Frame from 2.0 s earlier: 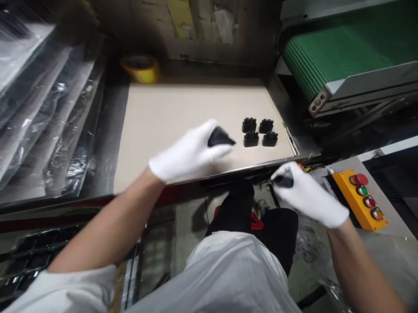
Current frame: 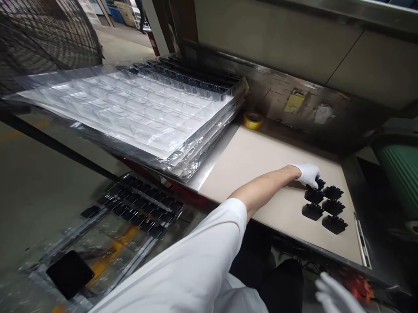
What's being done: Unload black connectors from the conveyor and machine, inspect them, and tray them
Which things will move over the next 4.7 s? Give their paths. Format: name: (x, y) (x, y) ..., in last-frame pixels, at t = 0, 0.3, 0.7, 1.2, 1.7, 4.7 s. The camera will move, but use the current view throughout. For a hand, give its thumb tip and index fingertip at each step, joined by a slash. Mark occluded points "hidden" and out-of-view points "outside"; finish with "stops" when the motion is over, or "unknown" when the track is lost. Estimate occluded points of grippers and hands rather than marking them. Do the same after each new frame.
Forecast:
left hand: (316, 189)/(314, 184) (297, 182)/(295, 169) (193, 199)/(190, 190) (178, 188)/(173, 173) (172, 187)/(163, 165) (220, 267)/(218, 268)

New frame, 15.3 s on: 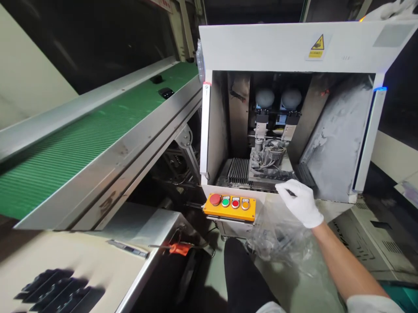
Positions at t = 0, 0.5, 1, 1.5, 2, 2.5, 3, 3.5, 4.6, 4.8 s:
black connector: (85, 301) (85, 301) (85, 301) (85, 301) (85, 301) (85, 301) (85, 301) (85, 301) outside (79, 306)
black connector: (262, 116) (262, 116) (262, 116) (264, 113) (260, 110) (262, 110) (261, 107) (197, 279) hidden hidden
black connector: (292, 118) (293, 115) (294, 114) (294, 113) (292, 113) (292, 113) (293, 113) (248, 233) hidden hidden
right hand: (280, 188)/(277, 193) (286, 121)/(286, 118) (283, 120)/(284, 121) (283, 121)/(283, 119) (282, 120)/(283, 118) (282, 118)/(283, 118) (283, 117)/(283, 117) (234, 235)/(236, 231) outside outside

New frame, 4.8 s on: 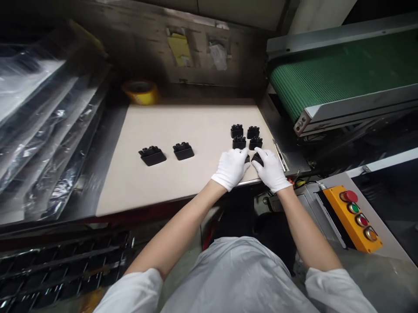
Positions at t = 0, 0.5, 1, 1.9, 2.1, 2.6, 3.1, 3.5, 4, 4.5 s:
black connector: (246, 158) (247, 236) outside outside outside outside outside outside hidden hidden
black connector: (258, 158) (293, 237) (394, 254) outside outside outside outside outside hidden hidden
left hand: (250, 162)/(250, 152) (253, 223)/(248, 219) outside outside outside outside outside outside (209, 247)/(206, 245) (171, 156)/(153, 150)
right hand: (255, 160)/(254, 148) (287, 226)/(284, 227) unknown

